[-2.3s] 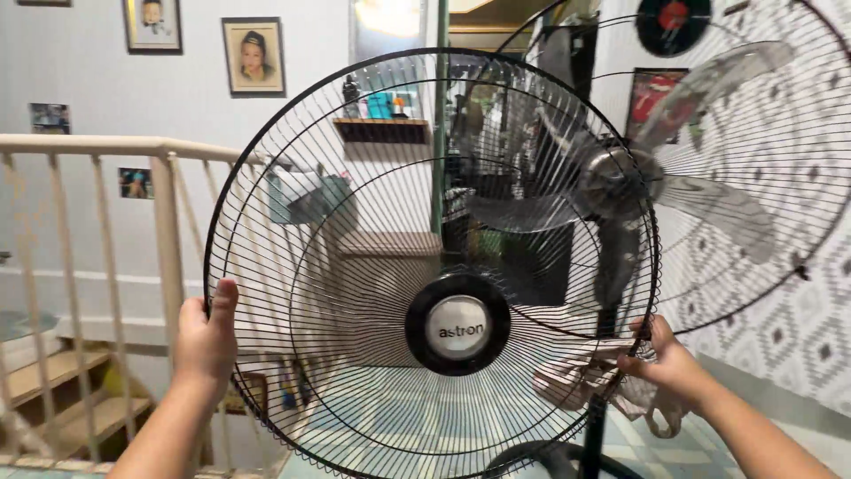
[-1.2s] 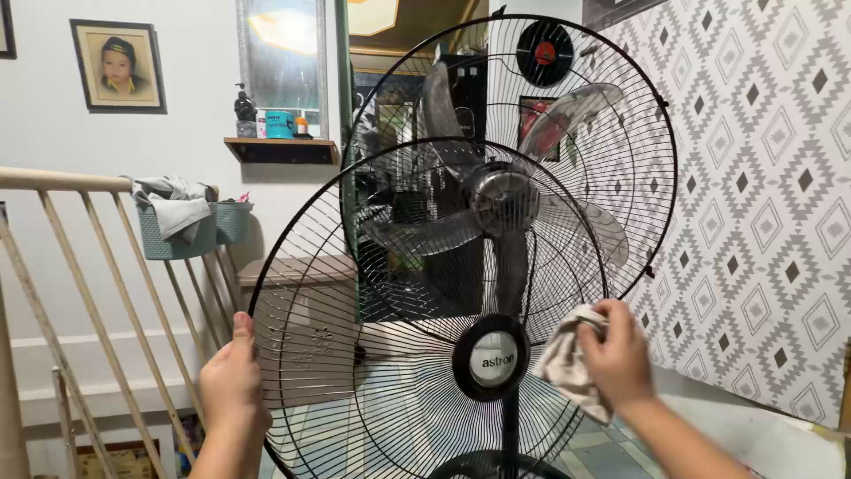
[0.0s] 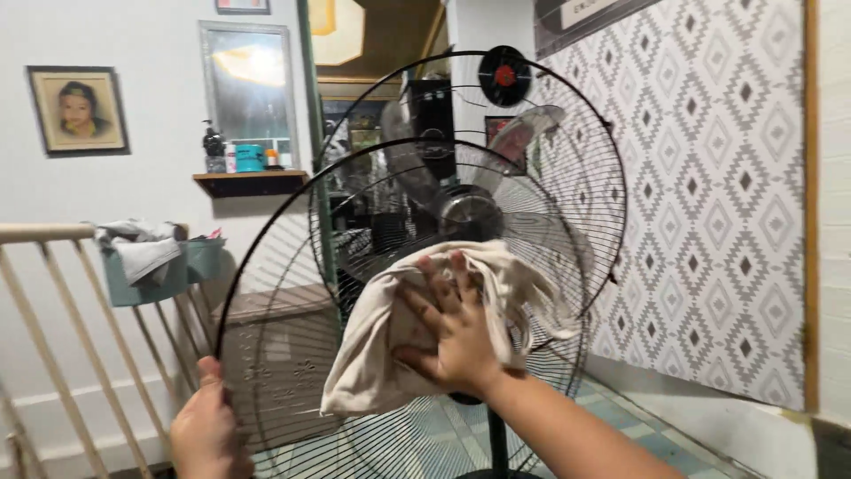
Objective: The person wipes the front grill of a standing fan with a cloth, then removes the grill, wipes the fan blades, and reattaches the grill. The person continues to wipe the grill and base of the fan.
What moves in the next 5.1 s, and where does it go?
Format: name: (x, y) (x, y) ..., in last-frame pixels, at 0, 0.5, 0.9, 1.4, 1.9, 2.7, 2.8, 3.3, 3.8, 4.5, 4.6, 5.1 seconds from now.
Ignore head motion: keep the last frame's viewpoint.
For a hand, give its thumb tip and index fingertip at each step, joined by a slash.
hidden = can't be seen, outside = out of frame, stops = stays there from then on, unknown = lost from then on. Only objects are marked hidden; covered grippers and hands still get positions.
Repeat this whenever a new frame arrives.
black wire front fan grill: (445, 359) (455, 360) (435, 381) (434, 362) (430, 368) outside outside (432, 470) (443, 477) (407, 452) stops
off-white cleaning cloth: (432, 319) (596, 291) (582, 285) (592, 256) (617, 275) (583, 306) (583, 304) (437, 420) (463, 354) (453, 336) (475, 331) (545, 328)
left hand: (205, 365)/(230, 397) (175, 368)/(215, 377) (131, 387)/(178, 392) (136, 405)/(175, 417) (174, 373)/(189, 367) (365, 270)/(326, 292) (361, 261)/(330, 288) (355, 251)/(333, 289) (355, 255)/(335, 288) (393, 291)/(370, 311) (390, 291)/(363, 318) (340, 286)/(324, 309)
right hand: (401, 347)/(407, 280) (551, 269)/(575, 258) (559, 251)/(567, 258) (588, 223)/(590, 235) (600, 244)/(600, 260) (566, 274)/(567, 284) (565, 273)/(565, 285) (427, 435)/(433, 398) (462, 330)/(465, 286) (449, 313)/(455, 297) (476, 309)/(478, 304) (550, 305)/(537, 307)

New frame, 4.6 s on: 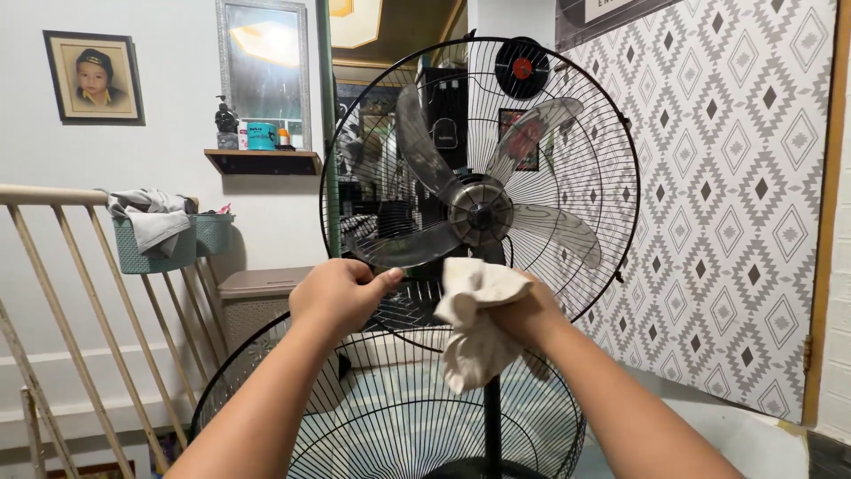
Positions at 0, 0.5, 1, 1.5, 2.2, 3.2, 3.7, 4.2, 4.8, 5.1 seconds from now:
black wire front fan grill: (406, 432) (411, 436) (409, 430) (406, 442) (399, 433) (459, 379) (501, 329) (501, 255) (506, 273) (494, 269)
off-white cleaning cloth: (479, 319) (548, 322) (491, 309) (501, 330) (463, 325) (667, 257) (709, 238) (599, 237) (525, 368) (581, 342)
left hand: (398, 274)/(369, 300) (348, 266)/(331, 289) (422, 270)/(396, 281) (418, 273)/(399, 286) (422, 262)/(400, 273) (287, 340)/(253, 317) (283, 290)/(279, 307) (266, 211)/(279, 256) (267, 219)/(277, 271) (237, 239)/(258, 285)
right hand: (480, 298)/(483, 293) (554, 299)/(541, 301) (494, 286)/(491, 282) (484, 330)/(495, 293) (468, 287)/(468, 268) (672, 255)/(655, 248) (694, 216)/(678, 217) (564, 222)/(568, 206) (511, 381)/(508, 344) (564, 346)/(567, 301)

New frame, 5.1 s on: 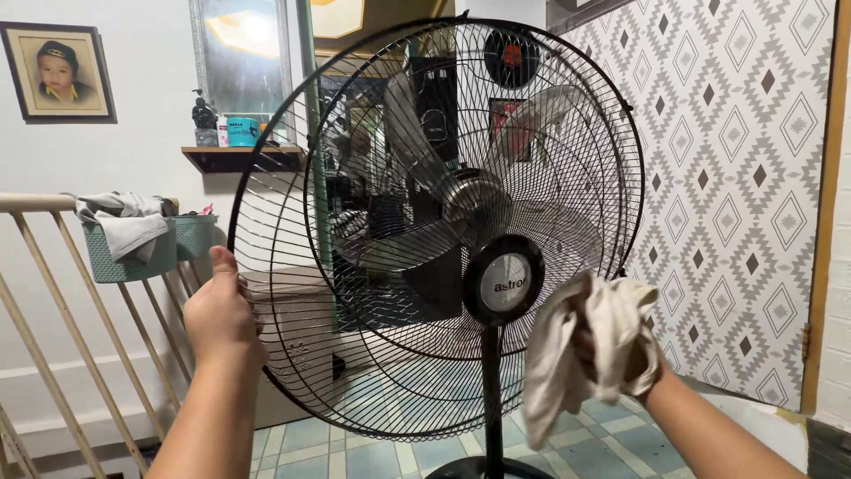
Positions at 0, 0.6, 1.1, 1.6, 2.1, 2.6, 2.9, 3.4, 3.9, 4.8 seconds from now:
black wire front fan grill: (495, 273) (479, 257) (499, 301) (493, 283) (481, 278) (500, 273) (492, 283) (499, 268) stops
off-white cleaning cloth: (585, 346) (546, 244) (677, 262) (678, 346) (675, 288) (707, 276) (701, 274) (717, 261) (710, 269) (708, 276)
left hand: (215, 246)/(240, 295) (241, 265)/(274, 292) (233, 271)/(262, 301) (230, 247)/(256, 273) (241, 237)/(260, 267) (275, 240)/(279, 235) (295, 241)/(280, 233) (306, 227)/(293, 224) (308, 221)/(295, 218) (311, 220)/(287, 214)
right hand: (568, 351)/(570, 303) (524, 236)/(530, 194) (632, 242)/(641, 233) (665, 310)/(664, 315) (690, 237)/(671, 252) (690, 216)/(685, 233) (678, 228)/(697, 243) (692, 211)/(707, 237) (681, 218)/(700, 228) (681, 229)/(709, 227)

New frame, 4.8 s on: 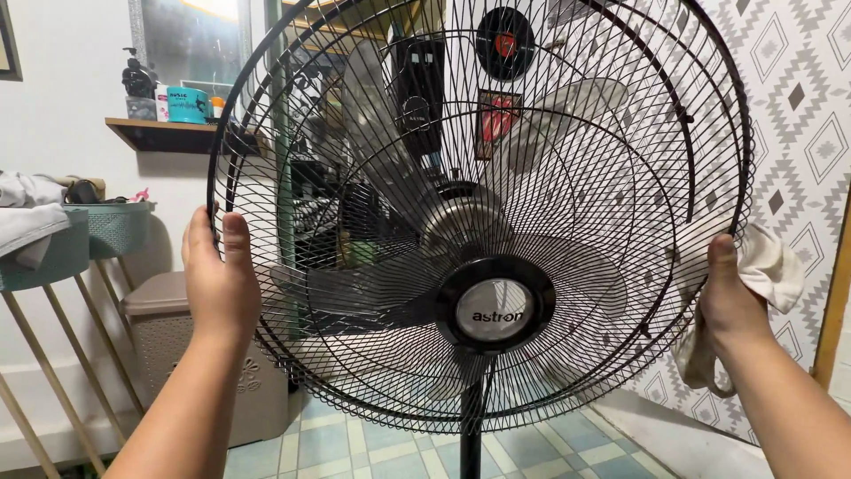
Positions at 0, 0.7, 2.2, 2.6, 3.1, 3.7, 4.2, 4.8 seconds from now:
black wire front fan grill: (492, 286) (482, 276) (480, 271) (480, 271) (482, 273) (486, 271) (490, 281) (491, 282)
off-white cleaning cloth: (745, 299) (727, 279) (735, 278) hidden hidden hidden hidden hidden
left hand: (237, 216)/(209, 205) (238, 211)/(215, 205) (281, 221)/(205, 215) (286, 222)/(209, 216) (282, 224)/(200, 215) (295, 235)/(203, 217) stops
right hand: (723, 242)/(739, 238) (715, 216)/(702, 221) (699, 221)/(713, 185) (659, 163)/(709, 111) (654, 185)/(704, 148) (684, 154)/(707, 142) (705, 123)/(687, 126) (697, 125)/(690, 117)

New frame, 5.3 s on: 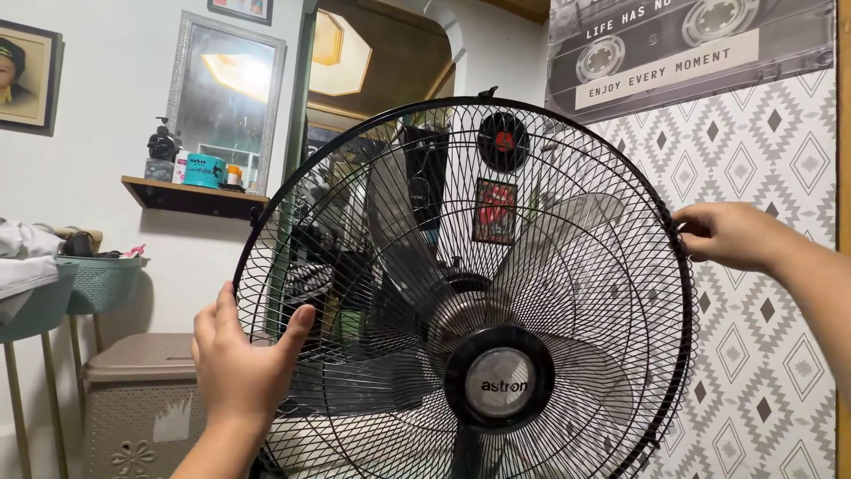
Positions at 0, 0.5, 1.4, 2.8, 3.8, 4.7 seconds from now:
left hand: (312, 313)/(223, 290) (313, 313)/(225, 292) (318, 342)/(228, 291) (260, 476)/(264, 465) (248, 454)/(251, 444) (371, 271)/(306, 167)
right hand: (677, 240)/(670, 225) (682, 232)/(674, 219) (663, 234)/(669, 253) (664, 243)/(668, 251) (646, 249)/(656, 272) (635, 247)/(653, 248)

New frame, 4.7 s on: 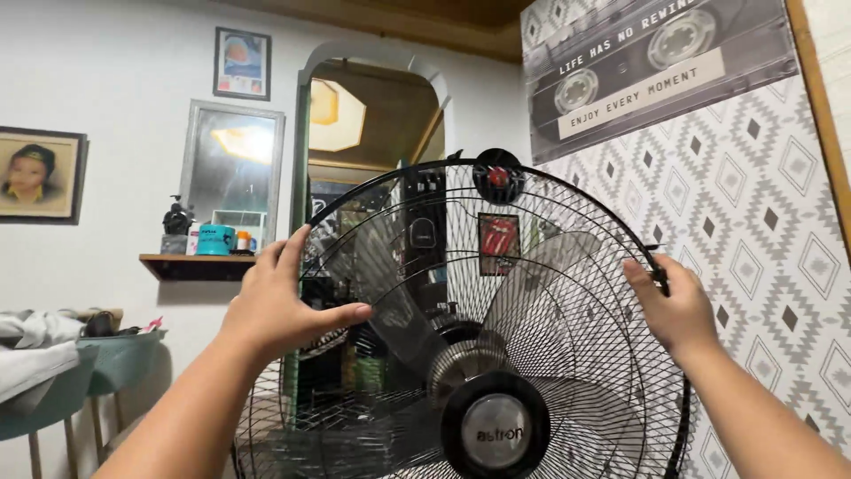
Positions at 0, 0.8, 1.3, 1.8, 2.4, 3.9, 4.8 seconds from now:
left hand: (365, 317)/(301, 224) (364, 327)/(284, 232) (364, 318)/(284, 235) (368, 306)/(286, 238) (366, 305)/(285, 240) (342, 310)/(266, 255) (323, 348)/(256, 316)
right hand: (628, 265)/(653, 261) (637, 259)/(687, 226) (629, 258)/(670, 228) (635, 257)/(666, 254) (639, 252)/(659, 268) (539, 237)/(586, 178) (541, 212)/(568, 186)

